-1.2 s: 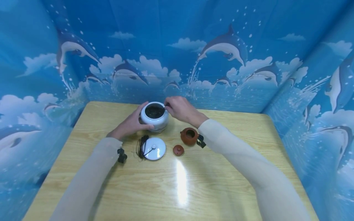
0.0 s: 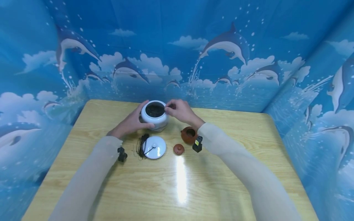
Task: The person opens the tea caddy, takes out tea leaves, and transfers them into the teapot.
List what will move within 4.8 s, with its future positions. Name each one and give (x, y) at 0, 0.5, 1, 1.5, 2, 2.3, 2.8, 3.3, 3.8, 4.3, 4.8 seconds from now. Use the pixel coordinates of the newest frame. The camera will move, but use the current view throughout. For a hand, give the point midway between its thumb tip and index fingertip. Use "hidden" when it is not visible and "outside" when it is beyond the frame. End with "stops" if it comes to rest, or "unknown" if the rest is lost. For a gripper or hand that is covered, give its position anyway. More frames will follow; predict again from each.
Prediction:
dark wooden tea scoop: (166, 109) (168, 107) (171, 107) (177, 104) (192, 106) (199, 109) (203, 117) (204, 126) (205, 129) (204, 127) (203, 127)
right hand: (165, 108) (169, 105) (174, 104) (185, 101) (201, 103) (207, 106) (212, 114) (213, 124) (213, 126) (210, 124) (208, 124)

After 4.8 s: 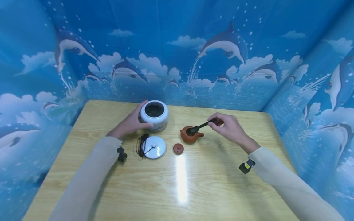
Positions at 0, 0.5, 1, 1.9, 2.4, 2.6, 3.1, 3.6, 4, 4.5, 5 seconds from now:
dark wooden tea scoop: (202, 126) (207, 125) (219, 119) (233, 120) (234, 124) (233, 124) stops
right hand: (207, 123) (214, 122) (228, 118) (241, 121) (241, 124) (241, 126) (240, 127) (239, 130) (239, 130) (240, 124) (236, 117)

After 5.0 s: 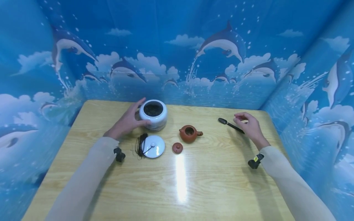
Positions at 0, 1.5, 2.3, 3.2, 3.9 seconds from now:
small brown clay teapot lid: (177, 148) (177, 148) (177, 148) (178, 148) (181, 141)
left hand: (148, 109) (177, 126) (183, 146) (180, 149) (184, 142)
right hand: (234, 116) (198, 123) (192, 130) stops

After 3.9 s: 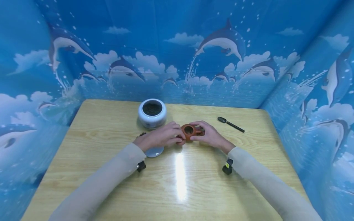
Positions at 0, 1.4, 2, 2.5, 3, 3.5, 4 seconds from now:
small brown clay teapot lid: (180, 141) (188, 129) stops
left hand: (183, 141) (191, 129) (192, 130) (192, 130) (191, 127) (182, 114) (159, 101)
right hand: (190, 131) (190, 131) (190, 131) (190, 131) (191, 129) (190, 121) (178, 117)

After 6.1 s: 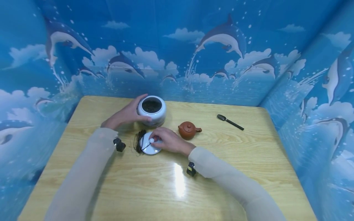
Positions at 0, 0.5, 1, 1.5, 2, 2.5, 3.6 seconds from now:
white tea caddy lid with dark tassel: (151, 143) (154, 134) (159, 123) (156, 108) (150, 104) stops
right hand: (150, 142) (154, 135) (162, 123) (159, 108) (151, 101) (149, 100) (147, 101)

